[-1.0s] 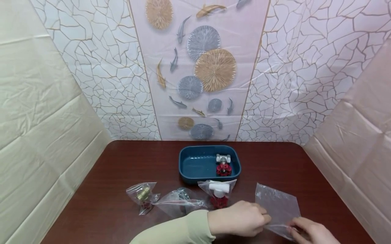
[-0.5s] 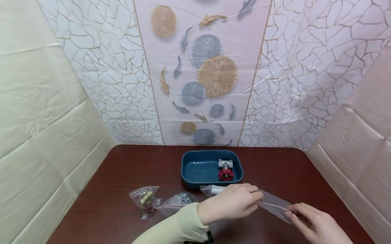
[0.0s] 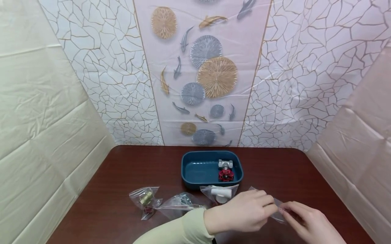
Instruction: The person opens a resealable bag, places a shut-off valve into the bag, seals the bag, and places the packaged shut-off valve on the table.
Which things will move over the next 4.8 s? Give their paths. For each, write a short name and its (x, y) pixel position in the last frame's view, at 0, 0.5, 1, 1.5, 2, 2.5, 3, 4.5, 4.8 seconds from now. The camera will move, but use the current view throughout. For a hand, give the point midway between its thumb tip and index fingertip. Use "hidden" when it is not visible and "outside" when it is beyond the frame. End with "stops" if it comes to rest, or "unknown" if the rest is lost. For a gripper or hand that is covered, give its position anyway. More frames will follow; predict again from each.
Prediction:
clear resealable plastic bag: (274, 207) (263, 197) (266, 201) (266, 204) (270, 204) (269, 200) (265, 199) (261, 206) (259, 208)
left hand: (275, 210) (278, 214) (275, 217) (270, 222) (265, 223) (262, 215) (257, 206) (251, 189) (248, 190)
right hand: (282, 211) (278, 208) (279, 204) (283, 194) (290, 191) (292, 189) (285, 191) (275, 195) (273, 196)

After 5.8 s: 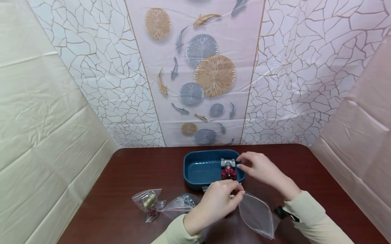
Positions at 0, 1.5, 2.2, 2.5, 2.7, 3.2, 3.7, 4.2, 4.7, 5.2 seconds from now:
clear resealable plastic bag: (258, 215) (258, 221) (261, 223) stops
steel shut-off valve with red handwheel: (229, 169) (224, 169) (223, 171) (223, 167) (222, 168) (217, 174) stops
left hand: (247, 191) (249, 198) (251, 198) (254, 199) (254, 199) (254, 200) (253, 201) (253, 203) stops
right hand: (241, 163) (224, 176) (223, 169) (224, 160) (222, 162) (218, 176) (224, 168) (223, 171) (223, 164) (220, 171)

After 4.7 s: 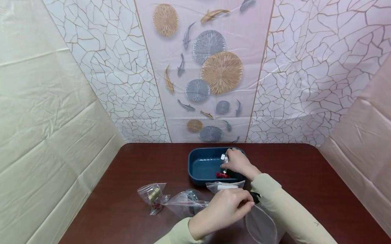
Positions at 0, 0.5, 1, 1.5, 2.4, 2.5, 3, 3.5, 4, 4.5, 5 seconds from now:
clear resealable plastic bag: (264, 222) (266, 223) (266, 223) (267, 223) (265, 221) (265, 221) (265, 223) (265, 223) (261, 217) (259, 216) (259, 213)
steel shut-off valve with red handwheel: (224, 167) (223, 169) (224, 172) (225, 172) (241, 154) (245, 154) (260, 189) (260, 211) (263, 218) (262, 226) (260, 226)
left hand: (256, 202) (256, 203) (255, 204) (257, 206) (255, 203) (255, 203) (248, 199) (251, 193) (254, 202) (255, 210) (257, 206)
right hand: (227, 162) (224, 169) (226, 170) (227, 174) (241, 154) (246, 155) (260, 188) (260, 208) (265, 216) (264, 224) (261, 221)

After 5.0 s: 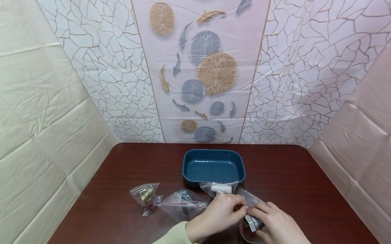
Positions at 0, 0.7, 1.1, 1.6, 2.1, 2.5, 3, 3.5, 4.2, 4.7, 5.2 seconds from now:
clear resealable plastic bag: (252, 213) (251, 213) (251, 214) (252, 214) (254, 219) (258, 224) (257, 229) (257, 229) (259, 230) stops
steel shut-off valve with red handwheel: (252, 225) (249, 225) (249, 224) (253, 225) (256, 229) (258, 230) (258, 231) (257, 229) (259, 229) stops
left hand: (250, 206) (252, 206) (251, 205) (249, 205) (251, 208) (253, 210) (254, 212) stops
right hand: (253, 221) (251, 221) (255, 220) (262, 219) (270, 224) (273, 224) (274, 226) (276, 226) (278, 228) (275, 225) (275, 222)

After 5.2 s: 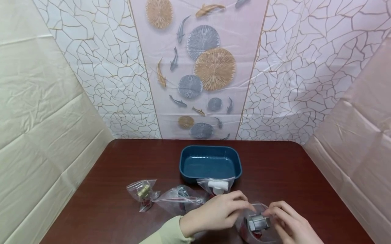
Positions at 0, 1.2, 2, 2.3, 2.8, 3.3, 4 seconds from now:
clear resealable plastic bag: (257, 224) (264, 230) (263, 227) (263, 225) stops
left hand: (253, 208) (256, 219) (257, 223) (257, 224) (257, 225) (260, 212) (257, 214)
right hand: (271, 217) (279, 230) (281, 224) (281, 222) (285, 218) (290, 216) (285, 224)

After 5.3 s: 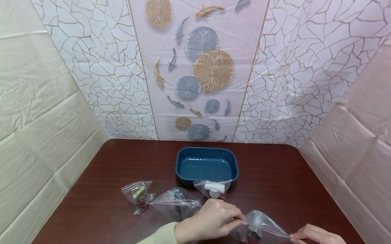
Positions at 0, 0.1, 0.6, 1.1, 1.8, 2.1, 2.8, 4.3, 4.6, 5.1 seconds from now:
left hand: (247, 221) (248, 221) (253, 223) (251, 223) (252, 223) (251, 223) (251, 222) (244, 221) (243, 221) (241, 230)
right hand: (293, 238) (289, 233) (260, 230) (257, 228) (255, 227) (254, 226) (255, 227) (277, 231) (279, 233) (274, 237)

